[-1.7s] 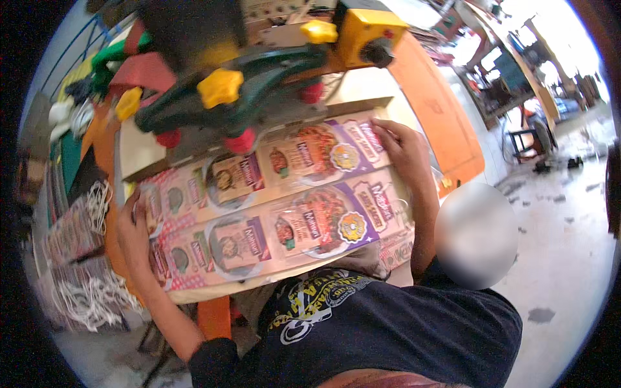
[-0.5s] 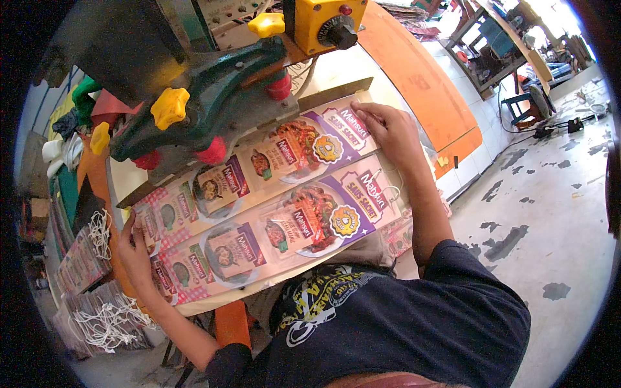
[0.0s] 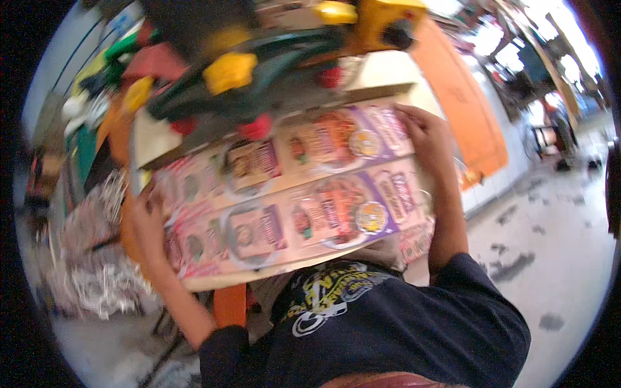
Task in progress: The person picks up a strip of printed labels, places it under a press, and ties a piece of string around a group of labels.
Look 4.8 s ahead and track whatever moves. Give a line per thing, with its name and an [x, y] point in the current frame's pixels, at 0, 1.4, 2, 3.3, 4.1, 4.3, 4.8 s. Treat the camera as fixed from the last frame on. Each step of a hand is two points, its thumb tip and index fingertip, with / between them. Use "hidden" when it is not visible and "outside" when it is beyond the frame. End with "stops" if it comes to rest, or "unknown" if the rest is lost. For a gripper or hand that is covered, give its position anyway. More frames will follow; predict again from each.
left hand: [156, 190]/[153, 176] [171, 224]/[166, 212] [170, 224]/[166, 211] [172, 225]/[166, 212] [166, 210]/[159, 195] [169, 203]/[161, 187] [170, 203]/[163, 189]
right hand: [404, 117]/[402, 107] [417, 132]/[413, 119] [415, 131]/[411, 118] [417, 131]/[412, 119] [405, 133]/[405, 116] [403, 128]/[403, 112] [404, 123]/[402, 110]

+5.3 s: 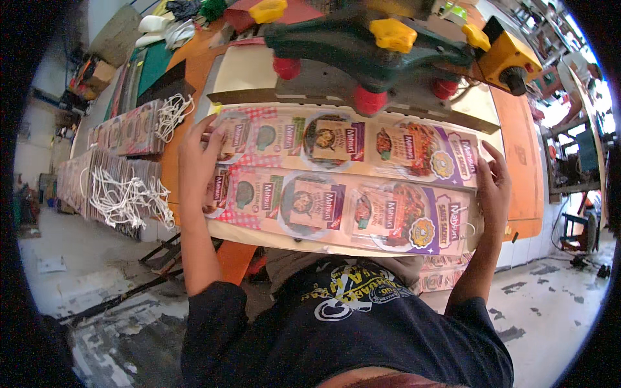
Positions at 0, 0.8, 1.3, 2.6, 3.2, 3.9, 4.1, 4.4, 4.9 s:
printed Mahsuri label strip in clear plastic: [357, 142] [353, 142] [355, 142] [358, 178] [361, 184] [324, 234] [313, 237] [316, 236] [322, 235]
left hand: [219, 130]/[212, 117] [216, 129]/[210, 119] [213, 129]/[205, 120] [197, 175]/[201, 160] [233, 190]/[234, 168] [229, 217]/[227, 187] [229, 218]/[228, 187] stops
right hand: [481, 161]/[483, 145] [485, 161]/[488, 148] [486, 162]/[487, 157] [502, 183]/[505, 170] [462, 174]/[460, 157] [233, 166]/[209, 150] [214, 168]/[198, 154] [214, 163]/[197, 152] [218, 163]/[202, 153]

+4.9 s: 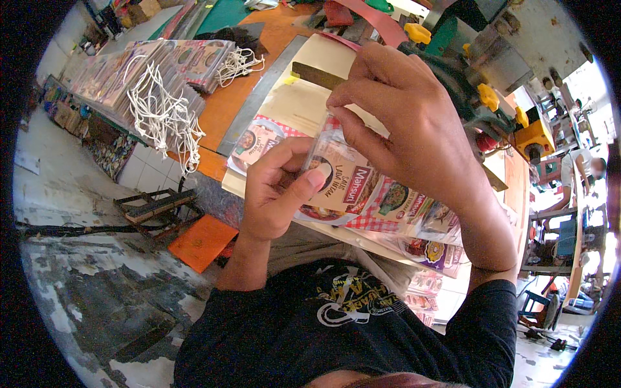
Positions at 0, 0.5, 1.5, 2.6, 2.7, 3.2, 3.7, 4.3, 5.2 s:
printed Mahsuri label strip in clear plastic: [415, 208] [413, 207] [411, 210] [367, 215] [366, 214] [375, 202] [356, 188] [354, 179] [406, 180]
left hand: [319, 174]/[324, 146] [321, 175]/[325, 147] [325, 174]/[331, 147] [326, 176]/[330, 158] [329, 175]/[331, 161] [311, 162]/[316, 151] [189, 114]/[196, 113] [198, 102]/[201, 99] [202, 102]/[218, 98]
right hand: [353, 115]/[348, 99] [350, 117]/[347, 101] [354, 106]/[356, 95] [338, 157]/[332, 153] [335, 169]/[329, 165] [418, 179]/[416, 177] [547, 210]/[547, 205] [555, 227]/[556, 221] [506, 199]/[513, 198]

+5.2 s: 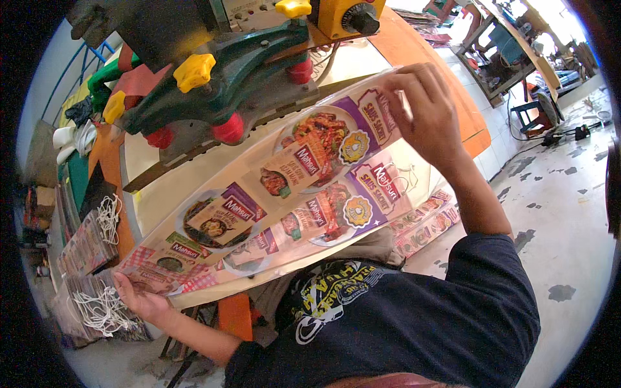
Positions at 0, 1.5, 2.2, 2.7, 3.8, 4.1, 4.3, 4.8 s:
printed Mahsuri label strip in clear plastic: [257, 196] [284, 189] [244, 192] [249, 189] [228, 217] [277, 240] [282, 236] [264, 232]
left hand: [115, 276]/[121, 257] [122, 261]/[132, 249] [114, 266]/[121, 244] [119, 263]/[124, 255] [112, 276]/[115, 267] [123, 270]/[127, 259] [130, 271]/[134, 264] [136, 252]/[132, 245]
right hand: [386, 96]/[393, 88] [412, 99]/[413, 96] [488, 88]/[484, 88] [472, 255]/[460, 247] [318, 310]/[304, 291] [513, 179]/[470, 94] [477, 149]/[445, 88] [430, 147]/[424, 131]

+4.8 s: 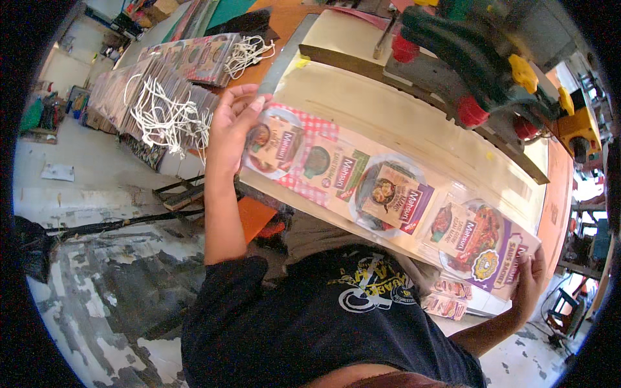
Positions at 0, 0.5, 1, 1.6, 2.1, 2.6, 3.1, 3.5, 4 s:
left hand: [259, 101]/[258, 91] [271, 126]/[271, 118] stops
right hand: [524, 256]/[528, 242] [509, 254]/[512, 247] [383, 319]/[380, 309] [361, 228]/[367, 219] [367, 229]/[372, 218] [369, 231]/[374, 220] stops

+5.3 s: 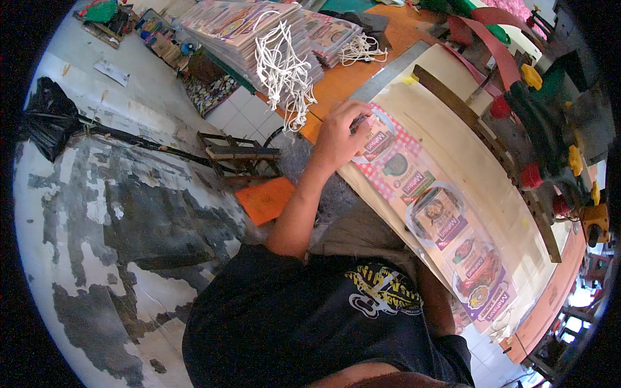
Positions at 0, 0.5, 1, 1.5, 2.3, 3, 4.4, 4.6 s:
printed Mahsuri label strip in clear plastic: [441, 217] [441, 218] [441, 219] [440, 219] [470, 208] [454, 235] [424, 219] [425, 218]
left hand: [368, 120]/[368, 114] [371, 122]/[371, 114] [360, 119]/[352, 108] [364, 122]/[356, 115] [366, 100]/[362, 91] [366, 102]/[366, 93] [345, 31]/[346, 24] [348, 31]/[350, 24]
right hand: [402, 234]/[412, 222] [437, 336]/[432, 298] [520, 308]/[517, 318] [518, 300]/[509, 306] [538, 316]/[544, 304] [516, 338]/[522, 327] [521, 300]/[515, 302] [521, 299]/[515, 301]

